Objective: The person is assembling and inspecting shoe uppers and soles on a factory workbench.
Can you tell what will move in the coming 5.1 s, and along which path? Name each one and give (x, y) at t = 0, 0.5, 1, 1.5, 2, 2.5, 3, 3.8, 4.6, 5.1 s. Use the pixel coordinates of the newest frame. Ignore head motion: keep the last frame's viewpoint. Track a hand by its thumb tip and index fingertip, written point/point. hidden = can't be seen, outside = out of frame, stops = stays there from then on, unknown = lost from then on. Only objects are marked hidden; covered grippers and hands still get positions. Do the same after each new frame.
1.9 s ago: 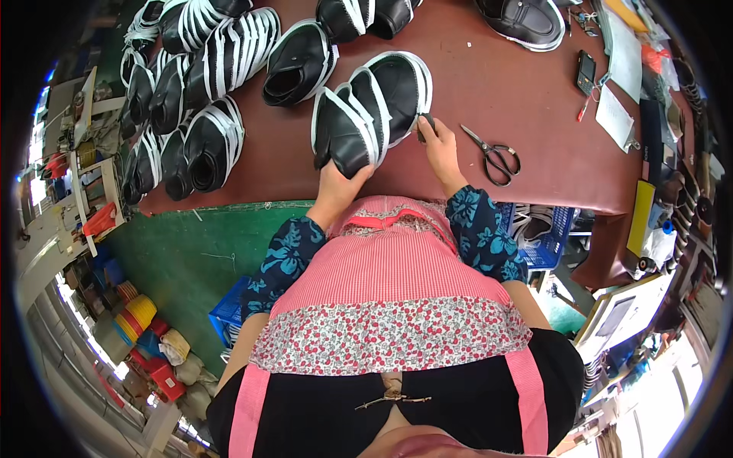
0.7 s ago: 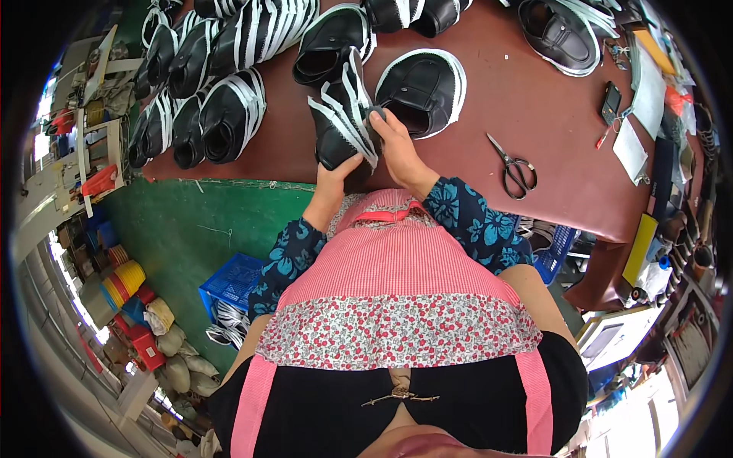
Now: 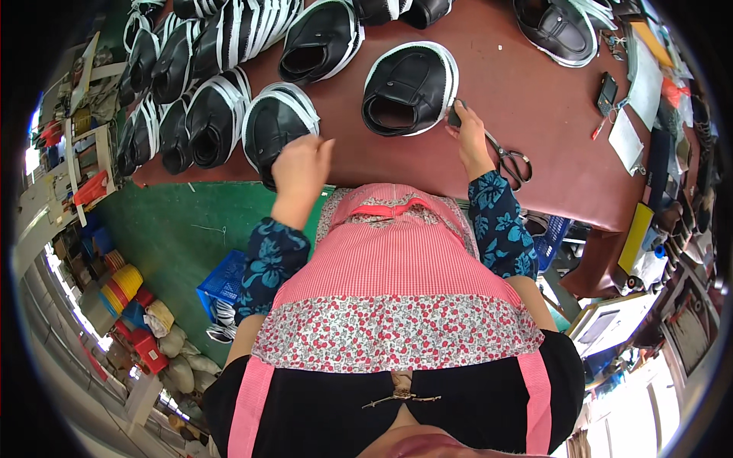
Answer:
small dark rubber block: (455, 114) (445, 106) hidden hidden hidden (475, 140) (467, 138) (451, 137) (422, 141) (422, 141)
black shoe upper with white edge: (409, 88) (421, 114) (427, 117) (432, 114) (429, 114) (352, 120) (410, 116) (278, 129) stops
black shoe upper with white edge: hidden hidden hidden hidden hidden (429, 115) (446, 116) hidden hidden hidden
black shoe upper with white edge: hidden hidden hidden hidden hidden hidden hidden (411, 106) (400, 112) (401, 117)
left hand: (334, 151)/(318, 147) (428, 169)/(428, 159) (438, 163)/(430, 155) (440, 163)/(433, 155) (433, 168)/(436, 154) (354, 148)/(355, 139) (422, 166)/(414, 146) (305, 156)/(291, 147) (410, 117)/(420, 132) (411, 131)/(418, 147)
right hand: (459, 102)/(449, 105) (434, 101)/(442, 106) (395, 109)/(405, 105) (400, 122)/(408, 113) (423, 85)/(425, 92) (482, 124)/(470, 129) (474, 125)/(465, 130) (456, 121)/(445, 125) (423, 137)/(429, 147) (427, 132)/(428, 142)

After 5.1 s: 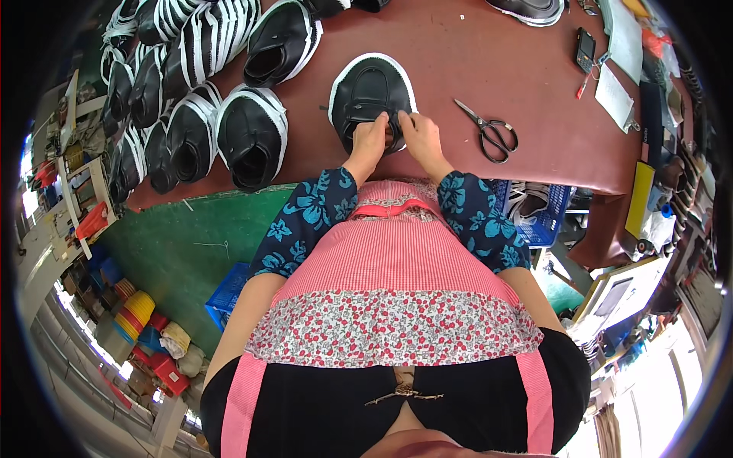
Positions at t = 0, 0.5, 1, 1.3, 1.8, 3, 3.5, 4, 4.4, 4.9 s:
small dark rubber block: (396, 123) (395, 135) (397, 130) (399, 133) (417, 126) (326, 142) (328, 99) (467, 68) hidden hidden
black shoe upper with white edge: (371, 102) (374, 109) (375, 106) (374, 107) (367, 105) (247, 135) stops
black-handled scissors: (488, 131) (488, 131) (488, 131) (488, 131) (488, 131) (488, 131) (488, 131) (488, 131) (471, 126) (533, 108)
left hand: (384, 114)/(393, 130) (381, 117)/(384, 137) (384, 116)/(384, 137) (382, 119)/(389, 139) (395, 156)/(382, 148) (319, 116)/(324, 141) (310, 70)/(323, 101) (466, 104)/(455, 105) (393, 54)/(347, 33) outside
right hand: (399, 113)/(403, 124) (400, 131)/(406, 140) (400, 125)/(407, 134) (407, 133)/(413, 144) (421, 108)/(413, 127) (326, 128)/(320, 145) (340, 80)/(325, 100) (482, 53)/(469, 69) (487, 144)/(491, 136) (536, 90)/(541, 90)

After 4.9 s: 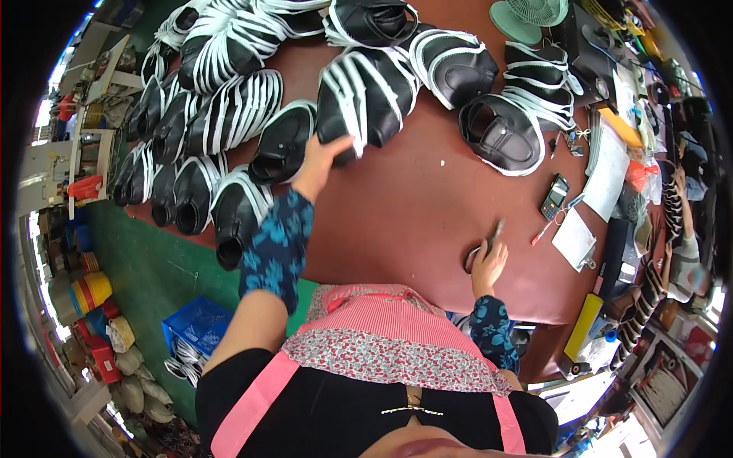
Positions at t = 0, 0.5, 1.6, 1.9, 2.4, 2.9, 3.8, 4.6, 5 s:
small dark rubber block: hidden hidden hidden (452, 278) (452, 292) (454, 270) (456, 276) (432, 222) (401, 256)
nested stack of black shoe uppers: (344, 105) (334, 121) (409, 242) (417, 239) (420, 233) (420, 239) (420, 239) (415, 232) (417, 227)
nested stack of black shoe uppers: (387, 94) (372, 83) hidden hidden hidden hidden hidden hidden hidden
black shoe upper with white edge: hidden hidden (409, 252) (421, 249) (426, 249) (345, 274) (305, 244) (299, 250) (299, 250)
left hand: (350, 140)/(347, 130) (368, 138)/(367, 133) (411, 309)/(395, 292) (440, 254)/(422, 255) (456, 273)/(442, 276) (354, 284)/(357, 271) (309, 272)/(291, 263) (424, 286)/(432, 274) (428, 286)/(434, 275)
right hand: (483, 242)/(489, 240) (413, 91)/(409, 87) (439, 263)/(428, 255) (456, 275)/(448, 275) (454, 287)/(450, 288) (459, 266)/(451, 264) (461, 270)/(453, 271) (422, 222)/(428, 213) (397, 262)/(400, 250)

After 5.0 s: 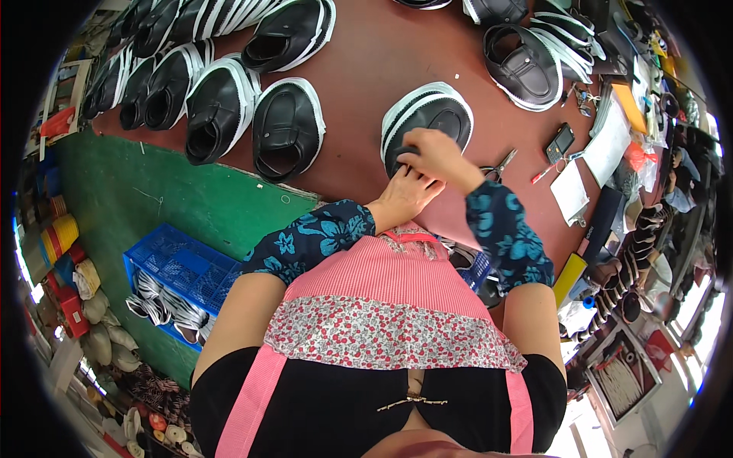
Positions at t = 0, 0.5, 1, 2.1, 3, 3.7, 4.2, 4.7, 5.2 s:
small dark rubber block: (408, 152) (412, 163) (409, 155) (439, 129) (496, 156) (454, 184) (459, 171) (382, 154) (381, 139)
black shoe upper with white edge: (427, 134) (431, 134) (429, 134) (428, 135) (343, 128) (285, 130) stops
black shoe upper with white edge: hidden hidden hidden hidden (435, 135) (431, 133) (425, 130) stops
left hand: (433, 193)/(441, 181) (430, 195)/(441, 183) (432, 194)/(445, 177) (430, 192)/(431, 183) (346, 206)/(348, 199) (440, 170)/(432, 167) (445, 168)/(427, 176) (436, 179)/(439, 160) (437, 174)/(423, 169)
right hand: (403, 157)/(407, 145) (413, 167)/(412, 158) (407, 156)/(405, 145) (429, 130)/(437, 126) (491, 149)/(491, 154) (450, 179)/(450, 186) (451, 168)/(453, 171) (381, 155)/(384, 147) (382, 147)/(382, 136)

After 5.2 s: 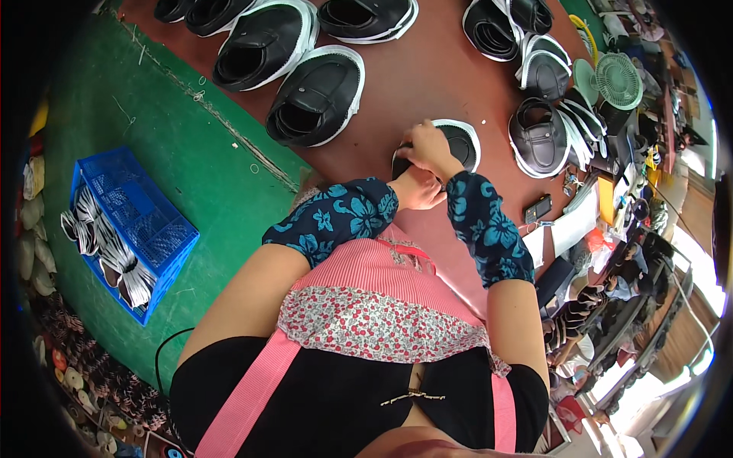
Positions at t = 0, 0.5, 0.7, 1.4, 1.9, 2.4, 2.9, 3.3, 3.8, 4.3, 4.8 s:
small dark rubber block: (404, 147) (432, 135) (424, 139) (408, 150) (480, 178) (449, 214) (437, 155) (448, 157) (470, 133) (480, 152) (442, 194)
black shoe upper with white edge: (439, 155) (435, 162) (438, 158) (442, 153) (435, 163) (330, 98) (325, 101) stops
black shoe upper with white edge: hidden hidden hidden hidden hidden (439, 161) (445, 162) (451, 162) (450, 158) (454, 160) (467, 173)
left hand: (443, 197)/(430, 188) (448, 198)/(428, 193) (448, 197)/(432, 190) (445, 195)/(436, 185) (437, 196)/(421, 193) (319, 143)/(323, 123) (429, 162)/(432, 174) (431, 162)/(433, 175) (440, 165)/(432, 177) stops
right hand: (403, 154)/(406, 145) (432, 143)/(435, 135) (418, 145)/(424, 136) (411, 161)/(408, 148) (478, 174)/(475, 177) (456, 209)/(449, 209) (434, 156)/(439, 151) (446, 158)/(451, 154) (468, 128)/(475, 129) (472, 148)/(477, 153) (441, 190)/(442, 196)

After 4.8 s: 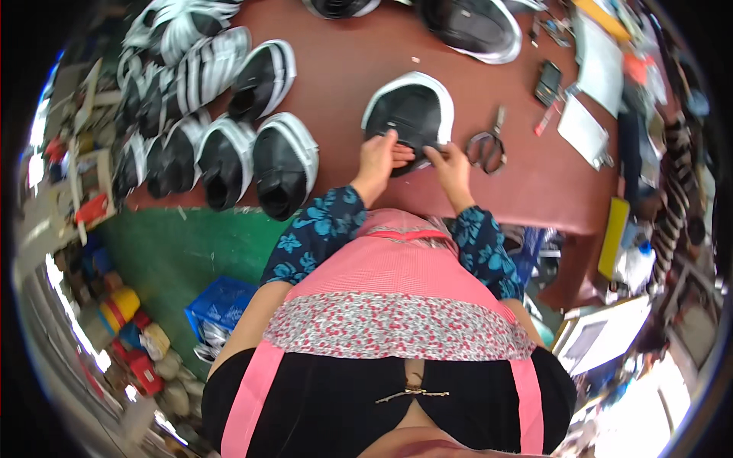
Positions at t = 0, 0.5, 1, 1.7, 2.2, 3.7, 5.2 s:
small dark rubber block: (435, 150) (454, 161) (455, 167) (450, 171) (449, 152) (449, 150) (408, 119)
black shoe upper with white edge: (408, 124) (279, 171) (295, 167) (295, 167) hidden hidden hidden
black shoe upper with white edge: hidden (410, 124) (410, 124) (329, 159) (277, 181) (265, 173) hidden
black shoe upper with white edge: hidden hidden hidden (411, 121) (411, 121) (321, 146) (276, 160)
left hand: (393, 131)/(400, 143) (258, 196)/(270, 198) (370, 170)/(359, 168) (338, 159)/(335, 149) (292, 215)/(282, 210) (342, 198)/(326, 190) (392, 130)/(402, 134)
right hand: (429, 148)/(438, 151) (451, 153)/(453, 157) (452, 160)/(453, 165) (447, 166)/(448, 171) (448, 144)/(446, 148) (450, 140)/(448, 143) (400, 119)/(409, 119)

